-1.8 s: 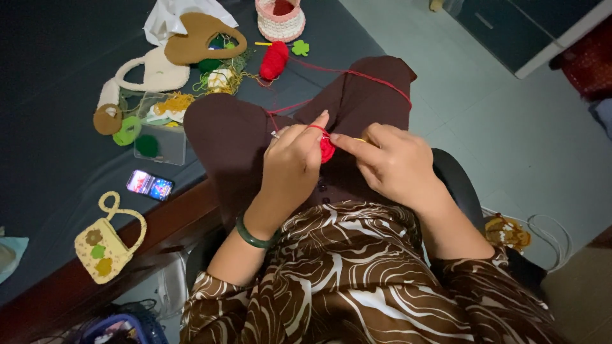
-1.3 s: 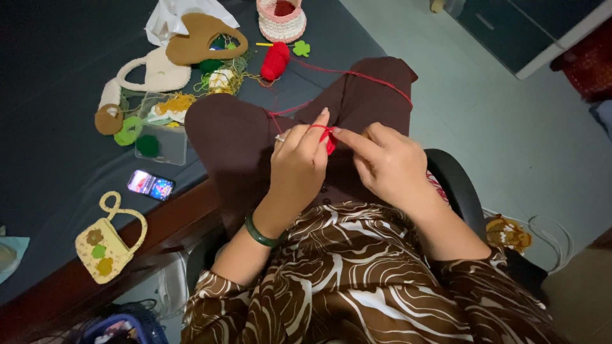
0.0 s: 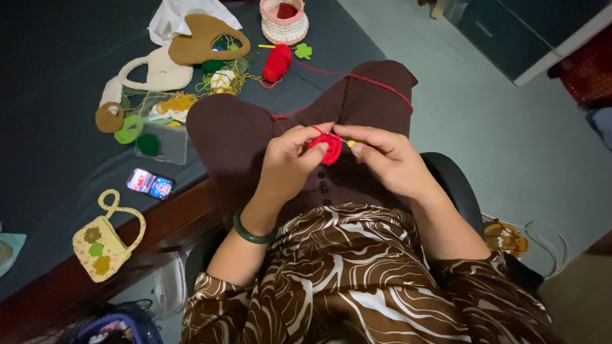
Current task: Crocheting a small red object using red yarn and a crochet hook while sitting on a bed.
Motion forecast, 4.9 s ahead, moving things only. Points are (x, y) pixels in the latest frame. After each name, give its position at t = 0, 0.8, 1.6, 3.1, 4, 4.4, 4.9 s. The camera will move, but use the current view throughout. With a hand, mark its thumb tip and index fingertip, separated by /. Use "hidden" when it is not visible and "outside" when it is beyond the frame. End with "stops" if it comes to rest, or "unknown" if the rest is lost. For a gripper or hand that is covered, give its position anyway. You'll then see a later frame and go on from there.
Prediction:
small red crocheted piece: (326, 148) (328, 146) (315, 154) (319, 158) (328, 145) (322, 159) (327, 140)
left hand: (327, 146)/(331, 133) (328, 147)/(321, 111) (315, 158)/(320, 123) (321, 157)/(336, 131) (329, 144)/(333, 126) (324, 152)/(323, 159) (321, 135)/(324, 136)
right hand: (355, 148)/(338, 132) (348, 145)/(334, 124) (356, 146)/(351, 142) (351, 153)/(333, 137) (355, 144)/(342, 125) (365, 152)/(341, 151) (364, 148)/(340, 135)

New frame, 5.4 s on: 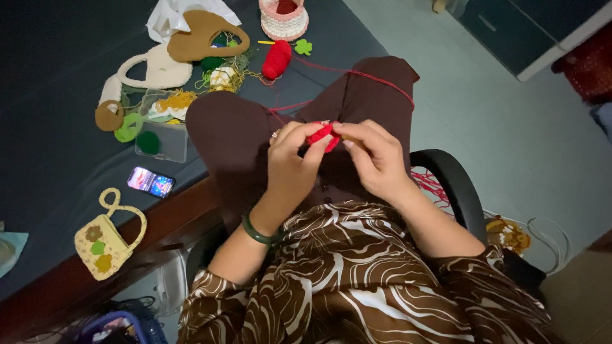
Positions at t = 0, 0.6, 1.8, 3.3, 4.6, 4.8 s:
small red crocheted piece: (324, 138) (324, 145) (326, 158) (314, 151) (323, 155) (324, 157)
yellow-handled crochet hook: hidden (352, 141) (350, 154) (352, 144) (352, 151) (348, 153)
left hand: (329, 136)/(325, 128) (325, 139)/(328, 137) (330, 156)/(341, 128) (321, 148)/(315, 112) (330, 151)/(331, 120) (329, 152)/(339, 125)
right hand: (345, 139)/(332, 125) (357, 142)/(335, 127) (353, 155)/(339, 147) (353, 148)/(350, 143) (355, 155)/(338, 139) (353, 155)/(338, 141)

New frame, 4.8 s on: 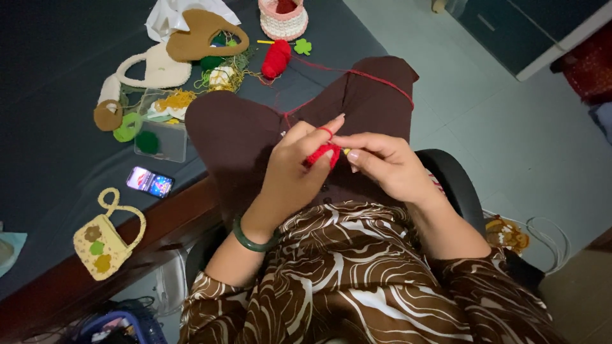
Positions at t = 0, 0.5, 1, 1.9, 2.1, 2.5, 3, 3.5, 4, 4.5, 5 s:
small red crocheted piece: (324, 156) (325, 157) (329, 150) (314, 140) (319, 142) (326, 150) (322, 155) (323, 148) (318, 152) (314, 154) (328, 152)
yellow-handled crochet hook: (348, 152) (351, 152) (362, 142) (351, 138) (348, 143) (351, 143) (347, 152) (346, 138) (351, 142) (350, 143) (354, 146)
left hand: (329, 151)/(339, 124) (320, 145)/(330, 122) (322, 141)/(333, 117) (316, 133)/(323, 123) (324, 137)/(329, 121) (333, 154)/(331, 153) (331, 161)/(331, 132) (332, 143)/(321, 107) (326, 150)/(317, 112) (322, 150)/(315, 113) (333, 151)/(329, 116)
right hand: (353, 154)/(338, 140) (353, 154)/(336, 144) (364, 148)/(336, 141) (355, 144)/(329, 132) (358, 144)/(335, 132) (355, 146)/(337, 129) (349, 153)/(332, 143) (347, 143)/(345, 125) (348, 145)/(348, 138) (354, 147)/(351, 143) (358, 146)/(345, 127)

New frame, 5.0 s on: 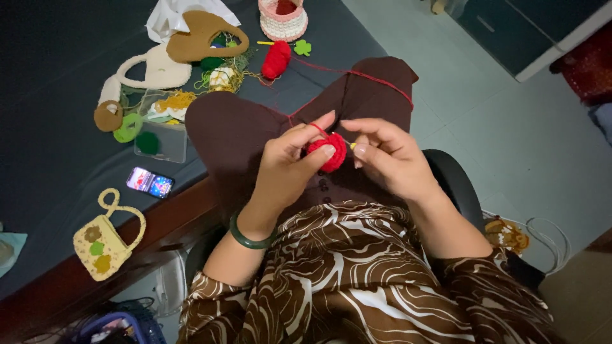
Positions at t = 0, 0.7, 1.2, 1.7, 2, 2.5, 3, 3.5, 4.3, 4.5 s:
small red crocheted piece: (328, 152) (330, 193) (333, 153) (317, 148) (316, 150) (310, 152) (315, 150) (314, 150) (325, 154) (326, 153)
yellow-handled crochet hook: (354, 146) (361, 182) (344, 153) (347, 138) (349, 139) (347, 140) (351, 138) (352, 140) (350, 146) (352, 145)
left hand: (333, 151)/(329, 116) (341, 202)/(347, 152) (330, 149)/(337, 119) (323, 141)/(309, 103) (323, 144)/(309, 104) (315, 146)/(306, 104) (321, 146)/(309, 103) (320, 147)/(310, 104) (331, 152)/(320, 109) (332, 150)/(319, 109)
right hand: (358, 147)/(345, 128) (364, 182)/(344, 177) (348, 150)/(337, 138) (347, 145)/(347, 130) (351, 144)/(345, 138) (356, 145)/(347, 144) (356, 143)/(351, 141) (354, 144)/(353, 146) (351, 149)/(344, 134) (354, 147)/(348, 133)

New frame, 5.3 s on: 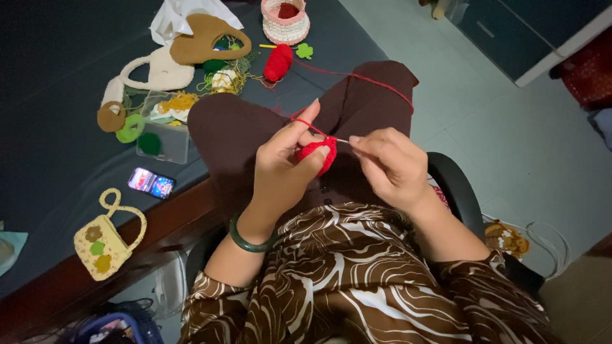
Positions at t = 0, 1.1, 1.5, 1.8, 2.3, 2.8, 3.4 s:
small red crocheted piece: (318, 156) (317, 154) (340, 135) (318, 145) (310, 147) (314, 152) (312, 148)
yellow-handled crochet hook: (353, 142) (353, 157) (355, 153) (353, 143) (352, 142) (356, 155) (349, 137)
left hand: (323, 150)/(311, 108) (328, 160)/(340, 122) (340, 140)/(343, 112) (336, 150)/(329, 116) (325, 153)/(330, 121) (328, 159)/(340, 128) (323, 145)/(327, 149)
right hand: (358, 150)/(351, 145) (358, 158)/(339, 147) (358, 147)/(347, 131) (355, 147)/(350, 136) (363, 147)/(354, 145) (359, 157)/(345, 145) (357, 145)/(350, 136)

